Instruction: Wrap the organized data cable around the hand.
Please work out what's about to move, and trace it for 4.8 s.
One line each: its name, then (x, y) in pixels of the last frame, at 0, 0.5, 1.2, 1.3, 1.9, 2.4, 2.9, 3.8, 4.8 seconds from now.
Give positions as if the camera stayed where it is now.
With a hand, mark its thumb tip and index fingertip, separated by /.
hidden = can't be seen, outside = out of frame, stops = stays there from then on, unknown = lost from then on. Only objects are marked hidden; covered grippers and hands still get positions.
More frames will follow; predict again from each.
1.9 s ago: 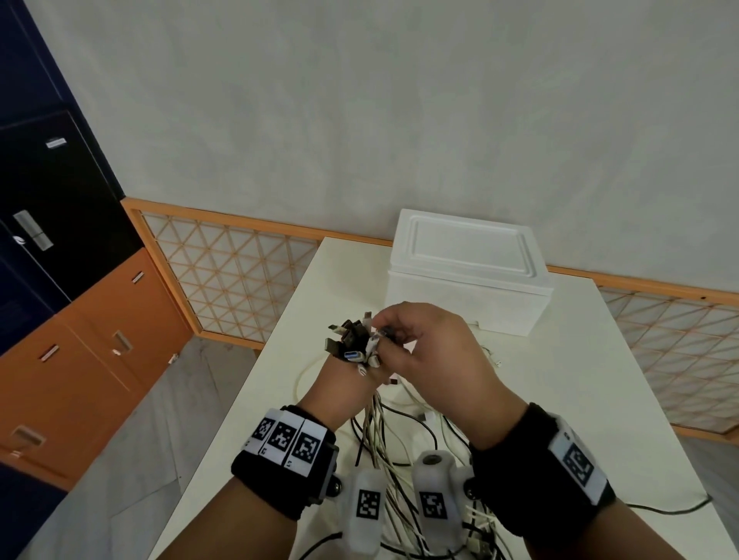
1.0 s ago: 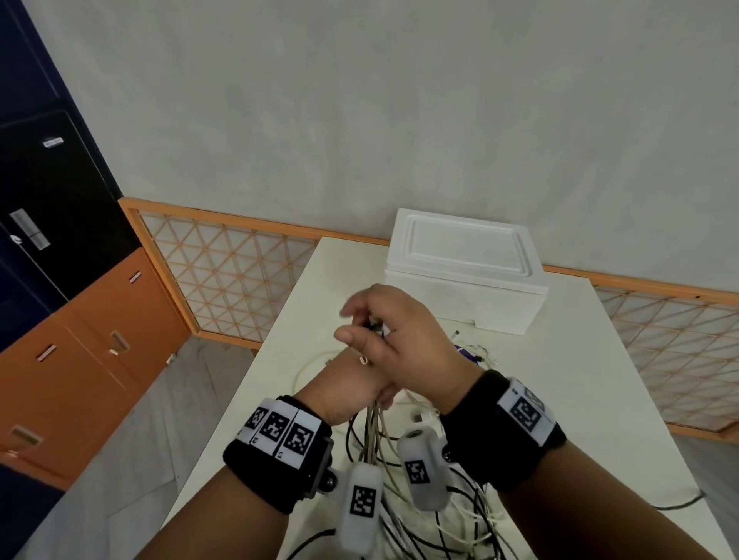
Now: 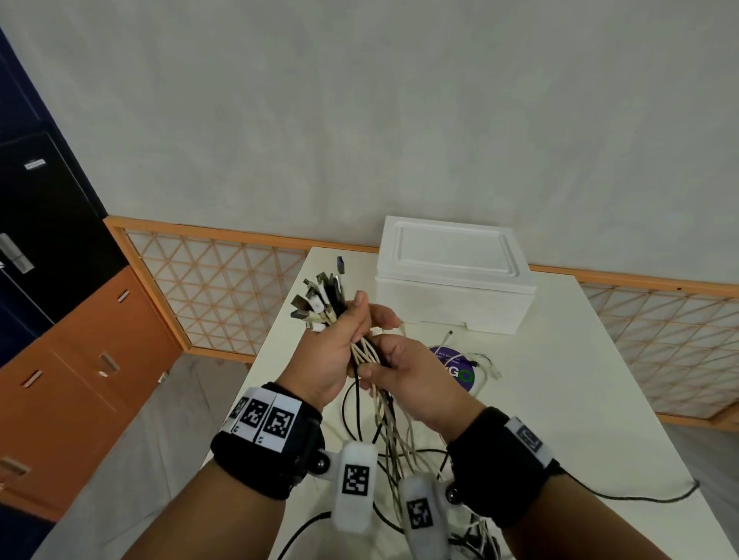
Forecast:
bundle of black and white data cables: (365, 356) (364, 369) (413, 392) (432, 389) (440, 392) (444, 393) (456, 399) (446, 384) (463, 426)
left hand: (361, 290)/(358, 343) (322, 279)/(323, 321) (380, 326)/(378, 366) (402, 331)/(404, 373) (431, 337)/(469, 338) (455, 344)/(474, 349) (460, 358)/(483, 360) (407, 322)/(422, 349) (466, 347)/(475, 356)
right hand: (359, 368)/(354, 365) (371, 407)/(373, 404) (437, 412)/(447, 438) (443, 399)/(456, 425) (429, 403)/(448, 406) (427, 408)/(456, 412) (442, 422)/(460, 419) (453, 414)/(472, 403) (417, 348)/(429, 279)

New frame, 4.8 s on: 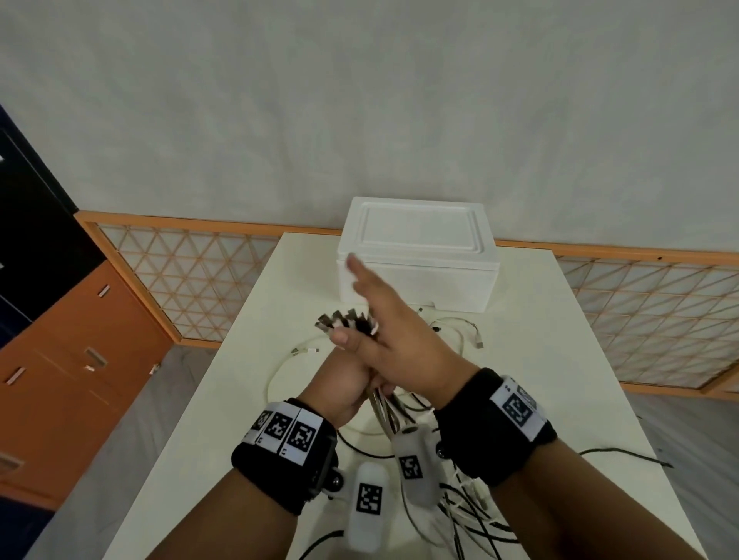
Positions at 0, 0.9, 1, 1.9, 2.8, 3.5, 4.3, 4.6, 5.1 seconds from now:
bundle of black and white data cables: (385, 408) (374, 366) (373, 364) (376, 384) (366, 380) (373, 361) (377, 355) (369, 354) (373, 375)
left hand: (395, 327)/(406, 336) (303, 273)/(302, 327) (277, 269)/(278, 318) (304, 283)/(308, 333) (283, 268)/(291, 323) (388, 306)/(402, 349) (313, 270)/(314, 329) (318, 268)/(318, 325) (319, 260)/(312, 312)
right hand: (331, 330)/(350, 258) (378, 398)/(403, 395) (403, 405)/(416, 391) (379, 370)/(374, 352) (408, 411)/(414, 380) (354, 369)/(352, 356) (386, 366)/(376, 362) (367, 360)/(369, 361) (391, 423)/(404, 420)

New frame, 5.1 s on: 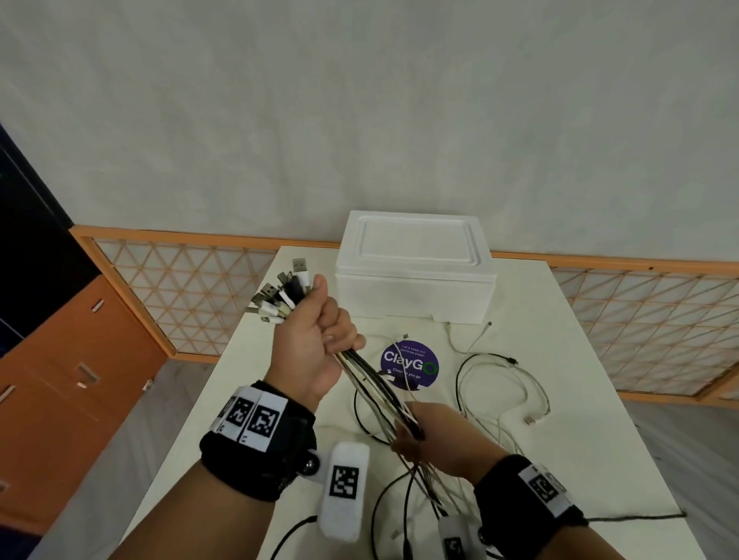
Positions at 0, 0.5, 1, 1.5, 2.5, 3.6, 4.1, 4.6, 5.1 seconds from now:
bundle of black and white data cables: (375, 390) (379, 355) (376, 362) (362, 375) (400, 364) (394, 358) (400, 373) (404, 397) (389, 378)
left hand: (322, 276)/(315, 328) (272, 226)/(275, 293) (225, 270)/(231, 305) (308, 278)/(306, 322) (421, 373)/(416, 367) (436, 398)/(466, 372) (437, 396)/(466, 323) (436, 387)/(435, 308) (407, 382)/(438, 330)
right hand: (393, 438)/(407, 436) (433, 412)/(441, 405) (521, 410)/(509, 400) (363, 401)/(382, 411) (407, 369)/(408, 370) (409, 321)/(424, 341) unknown

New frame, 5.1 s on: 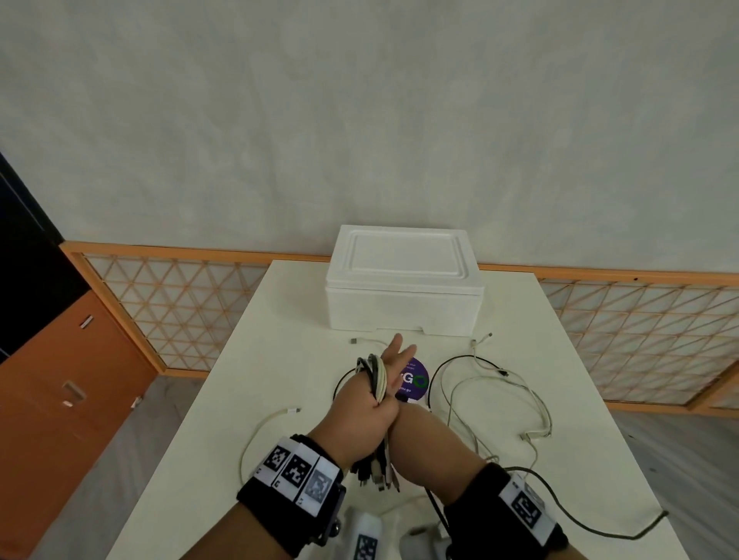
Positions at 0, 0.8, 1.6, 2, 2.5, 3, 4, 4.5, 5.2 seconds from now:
bundle of black and white data cables: (376, 393) (371, 383) (366, 420) (374, 411) (363, 377) (384, 446) (342, 384) (354, 369) (328, 406)
left hand: (393, 396)/(423, 344) (393, 398)/(417, 337) (400, 464)/(384, 355) (405, 412)/(371, 429) (389, 405)/(394, 380) (386, 453)/(379, 457) (310, 361)/(305, 366) (255, 388)/(257, 393) (329, 392)/(319, 397)
right hand: (383, 445)/(380, 472) (388, 444)/(394, 471) (379, 418)/(393, 408) (384, 414)/(403, 403) (388, 427)/(358, 378) (389, 446)/(377, 438) (439, 475)/(435, 460) (538, 367)/(537, 360) (372, 439)/(382, 437)

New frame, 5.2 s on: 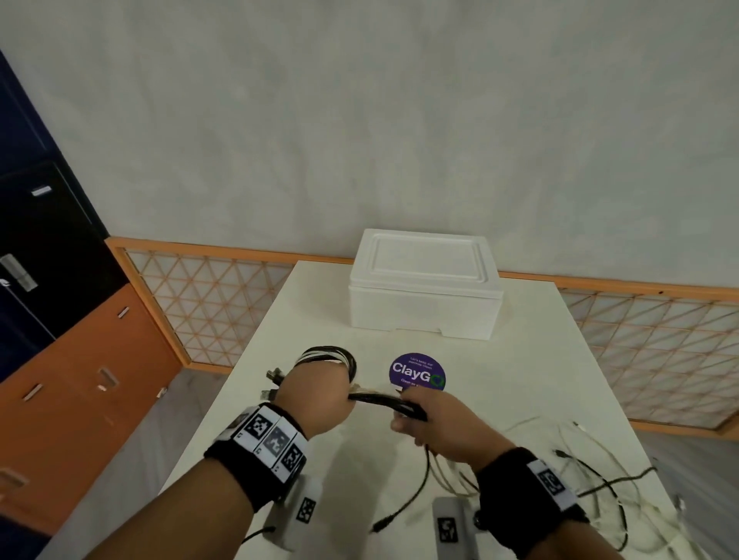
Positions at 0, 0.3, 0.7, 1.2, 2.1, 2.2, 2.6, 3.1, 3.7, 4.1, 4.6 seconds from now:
bundle of black and white data cables: (352, 390) (376, 378) (368, 372) (347, 371) (372, 372) (373, 373) (363, 369) (363, 370) (350, 353) (343, 369) (352, 376)
left hand: (353, 378)/(344, 382) (393, 397)/(370, 404) (402, 404)/(372, 414) (355, 385)/(337, 381) (392, 389)/(375, 379) (400, 384)/(384, 382) (404, 396)/(376, 406) (401, 392)/(357, 409) (378, 354)/(345, 387) (358, 339)/(383, 311) (368, 365)/(393, 335)
right hand: (392, 423)/(402, 422) (399, 368)/(404, 365) (385, 332)/(385, 333) (383, 388)/(373, 340) (387, 414)/(397, 403) (383, 397)/(393, 387) (357, 360)/(372, 348) (362, 324)/(369, 351) (376, 314)/(352, 339) (368, 353)/(352, 365) (354, 383)/(344, 369)

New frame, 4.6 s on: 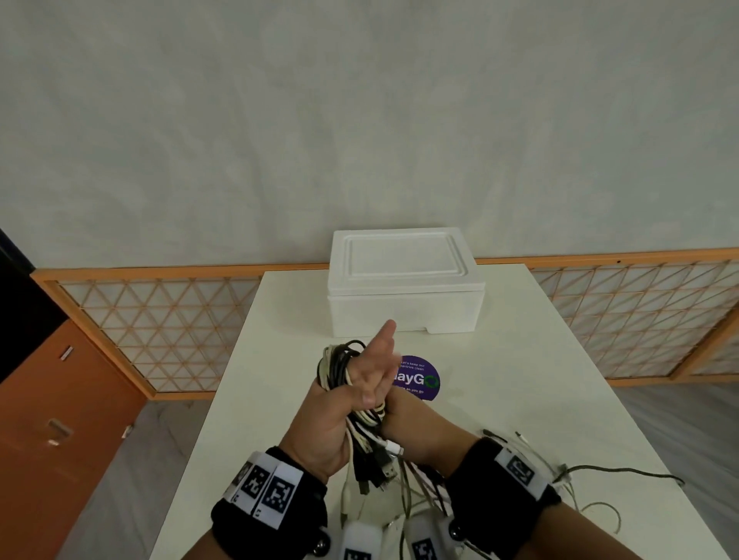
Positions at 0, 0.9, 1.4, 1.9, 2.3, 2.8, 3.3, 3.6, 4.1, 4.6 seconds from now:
bundle of black and white data cables: (358, 410) (357, 398) (332, 386) (338, 399) (357, 398) (346, 400) (351, 405) (350, 417) (356, 394) (354, 431)
left hand: (378, 399)/(401, 362) (366, 393)/(339, 402) (340, 395)/(332, 394) (340, 403)/(335, 403) (391, 424)/(351, 437) (368, 371)/(395, 339) (376, 373)/(391, 342) (371, 381)/(378, 345) (382, 395)/(378, 395) (349, 357)/(363, 444)
right hand: (360, 416)/(344, 398) (395, 382)/(400, 304) (333, 415)/(356, 431) (359, 424)/(382, 426) (366, 380)/(364, 374) (362, 376)/(352, 389) (349, 424)/(350, 429) (364, 445)/(372, 444) (379, 436)/(375, 429) (358, 407)/(366, 397)

